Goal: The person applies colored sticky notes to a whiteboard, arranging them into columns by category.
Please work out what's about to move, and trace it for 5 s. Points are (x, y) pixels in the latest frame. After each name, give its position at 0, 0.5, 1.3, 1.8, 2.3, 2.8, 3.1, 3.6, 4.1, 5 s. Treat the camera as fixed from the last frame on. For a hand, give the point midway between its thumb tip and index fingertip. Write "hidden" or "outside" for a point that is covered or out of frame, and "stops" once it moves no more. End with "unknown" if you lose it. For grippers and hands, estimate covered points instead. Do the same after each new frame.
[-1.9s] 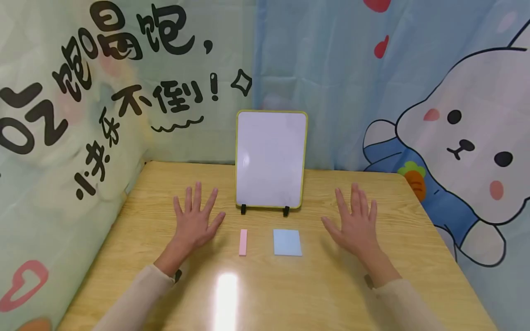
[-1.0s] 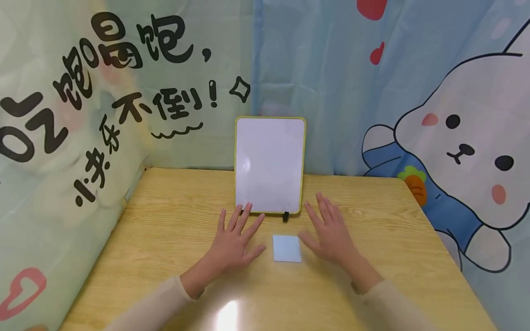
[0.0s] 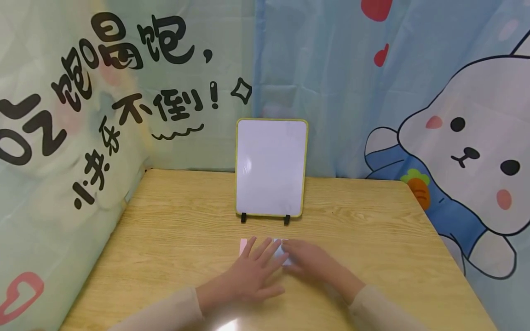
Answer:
light blue square sticky note: (286, 252) (286, 250) (287, 245) (289, 243) (290, 240) (290, 238) (290, 237) (290, 233) (291, 231) (287, 212)
left hand: (301, 263) (302, 268) (306, 274) (304, 269) (307, 266) unknown
right hand: (299, 249) (304, 252) (308, 240) (311, 235) (311, 232) (311, 229) (310, 227) (312, 222) (313, 218) (311, 205)

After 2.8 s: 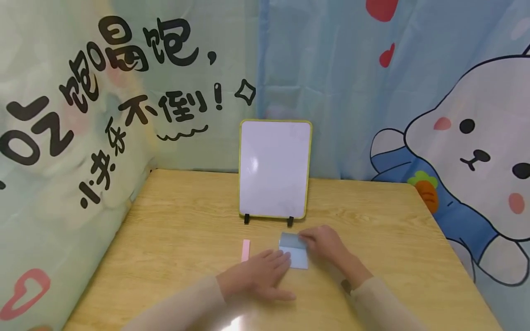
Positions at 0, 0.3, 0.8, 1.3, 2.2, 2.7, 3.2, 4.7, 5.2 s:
light blue square sticky note: (293, 240) (293, 239) (293, 235) (294, 232) (290, 214) (274, 170) (260, 147) (258, 154) (258, 155)
right hand: (314, 231) (314, 229) (316, 224) (317, 220) (314, 207) (299, 170) (286, 149) (282, 160) (281, 161)

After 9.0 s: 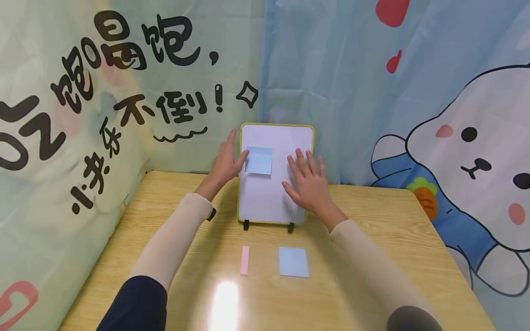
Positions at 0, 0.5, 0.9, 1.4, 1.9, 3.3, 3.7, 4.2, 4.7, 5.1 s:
left hand: (261, 141) (250, 165) (242, 194) (238, 207) (240, 212) (295, 252) unknown
right hand: (302, 169) (325, 185) (336, 201) (339, 213) (338, 219) (307, 259) (309, 259) (313, 251) (314, 246) (314, 246)

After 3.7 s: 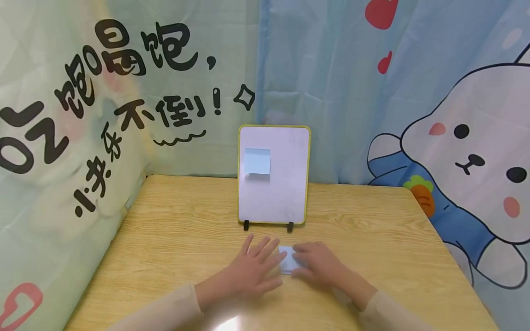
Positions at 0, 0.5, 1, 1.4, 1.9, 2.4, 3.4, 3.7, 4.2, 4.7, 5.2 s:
light blue square sticky note: (291, 259) (291, 252) (291, 250) (292, 251) (293, 250) (293, 245) (299, 227) (299, 222) (295, 221) (290, 206) (278, 189)
right hand: (308, 258) (312, 249) (313, 244) (314, 245) (316, 241) (315, 234) (322, 221) (325, 218) (320, 217) (316, 201) (306, 190)

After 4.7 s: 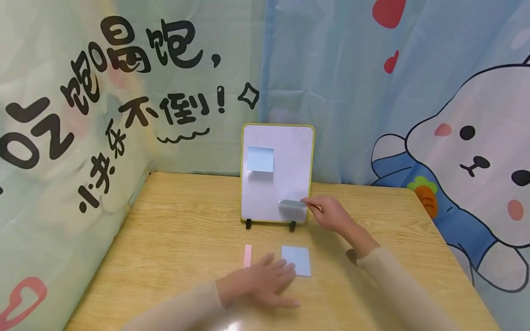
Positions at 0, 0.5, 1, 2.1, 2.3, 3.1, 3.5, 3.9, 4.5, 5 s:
light blue square sticky note: (292, 205) (281, 189) (268, 182) (261, 184) (261, 184) (260, 189) (260, 191) stops
left hand: (313, 278) (313, 277) (313, 274) (248, 179) (249, 170) (263, 169) stops
right hand: (319, 201) (309, 189) (297, 183) (287, 186) (287, 187) (285, 191) (285, 192) (282, 195) (266, 195) (272, 193)

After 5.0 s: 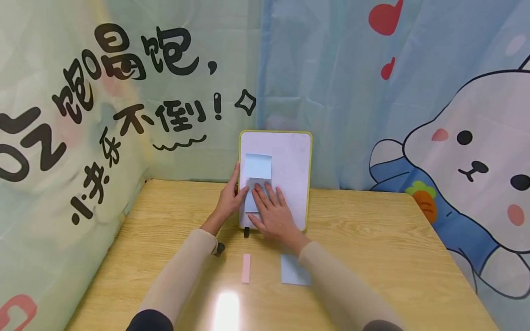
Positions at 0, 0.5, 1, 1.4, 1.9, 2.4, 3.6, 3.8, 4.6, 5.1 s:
left hand: (261, 174) (262, 173) (261, 173) (261, 173) (261, 173) (261, 173) (257, 180) (256, 195) unknown
right hand: (270, 199) (277, 199) (280, 200) (271, 200) (268, 201) (276, 200) (309, 208) (318, 212) (336, 216) (330, 219)

